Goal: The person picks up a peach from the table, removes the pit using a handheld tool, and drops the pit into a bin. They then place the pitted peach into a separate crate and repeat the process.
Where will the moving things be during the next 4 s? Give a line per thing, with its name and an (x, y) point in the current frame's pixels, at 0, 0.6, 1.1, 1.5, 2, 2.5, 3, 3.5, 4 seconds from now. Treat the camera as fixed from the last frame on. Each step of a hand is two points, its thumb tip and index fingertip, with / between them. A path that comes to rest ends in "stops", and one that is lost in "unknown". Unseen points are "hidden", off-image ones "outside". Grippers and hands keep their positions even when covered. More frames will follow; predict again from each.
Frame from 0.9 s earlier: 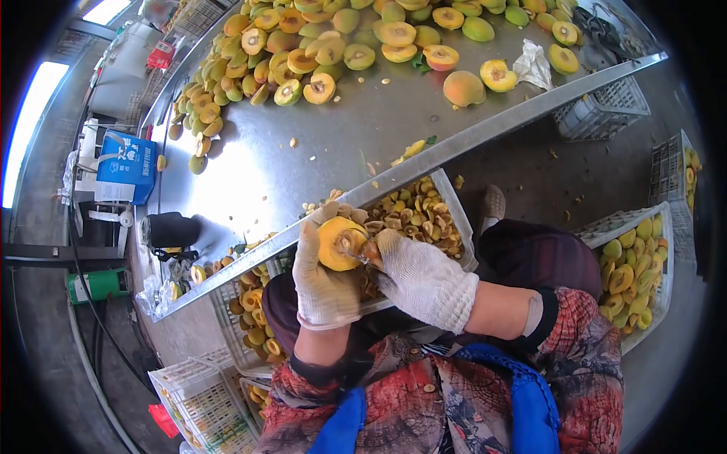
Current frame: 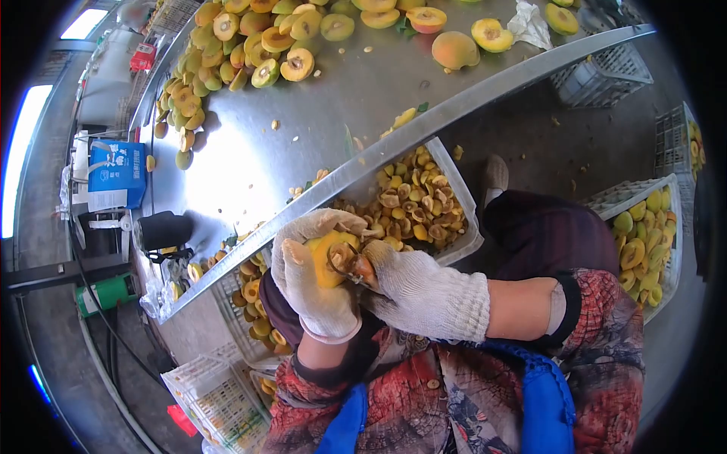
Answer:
yellow peach half: (333, 258) (345, 263) (352, 261) (358, 261) (341, 266) (337, 271) (329, 255) (327, 247) (338, 238)
orange-handled pitting tool: (361, 272) (366, 286) (366, 288) (367, 287) (370, 294) (371, 308) (363, 293) (364, 281) (358, 264)
peach pit with yellow flesh: (342, 257) (347, 268) hidden hidden hidden hidden hidden hidden (336, 242)
left hand: (276, 250)/(324, 222) (311, 246)/(336, 232) (326, 246)/(339, 234) (337, 242)/(348, 236) (363, 262)/(366, 250) (369, 279)/(371, 270) (354, 249)/(359, 250) (346, 241)/(355, 239) (317, 212)/(334, 206)
right hand: (366, 301)/(363, 266) (368, 322)/(363, 289) (366, 322)/(364, 285) (367, 326)/(365, 293) (373, 324)/(377, 302) (365, 345)/(367, 339) (355, 334)/(362, 328) (359, 310)/(366, 290) (359, 287)/(357, 267)

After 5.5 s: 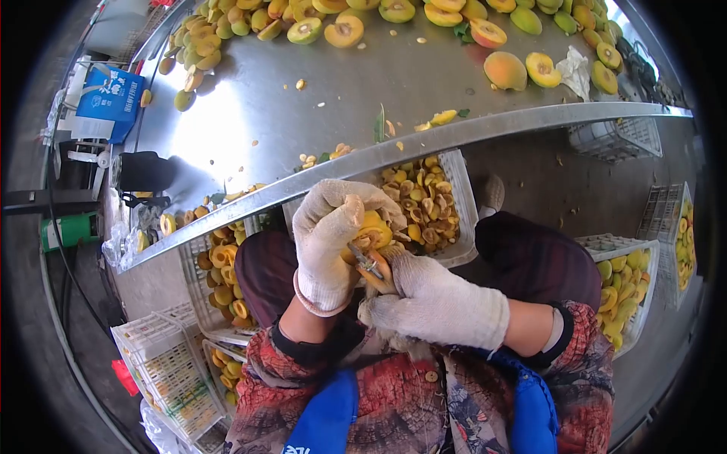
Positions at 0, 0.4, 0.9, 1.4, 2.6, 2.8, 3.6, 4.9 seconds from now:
yellow peach half: (370, 233) (351, 235) (297, 294) (250, 328) (225, 405) (236, 400) (247, 411) (244, 343)
orange-handled pitting tool: (374, 268) (363, 263) (322, 311) (294, 319) (272, 415) (281, 412) (268, 444) (299, 412)
peach pit with yellow flesh: (365, 241) (346, 244) (292, 300) (249, 333) hidden hidden hidden (282, 391)
left hand: (352, 204)/(372, 199) (335, 202)/(350, 203) (274, 267)/(295, 255) (218, 304)/(239, 296) (252, 428)/(258, 417) (265, 425)/(269, 413) (258, 431)/(267, 400) (183, 305)/(241, 312)
right hand: (366, 308)/(367, 286) (360, 289)/(364, 264) (316, 340)/(312, 313) (293, 340)/(296, 318) (267, 441)/(283, 419) (277, 437)/(290, 419) outside/(275, 449) (298, 439)/(295, 415)

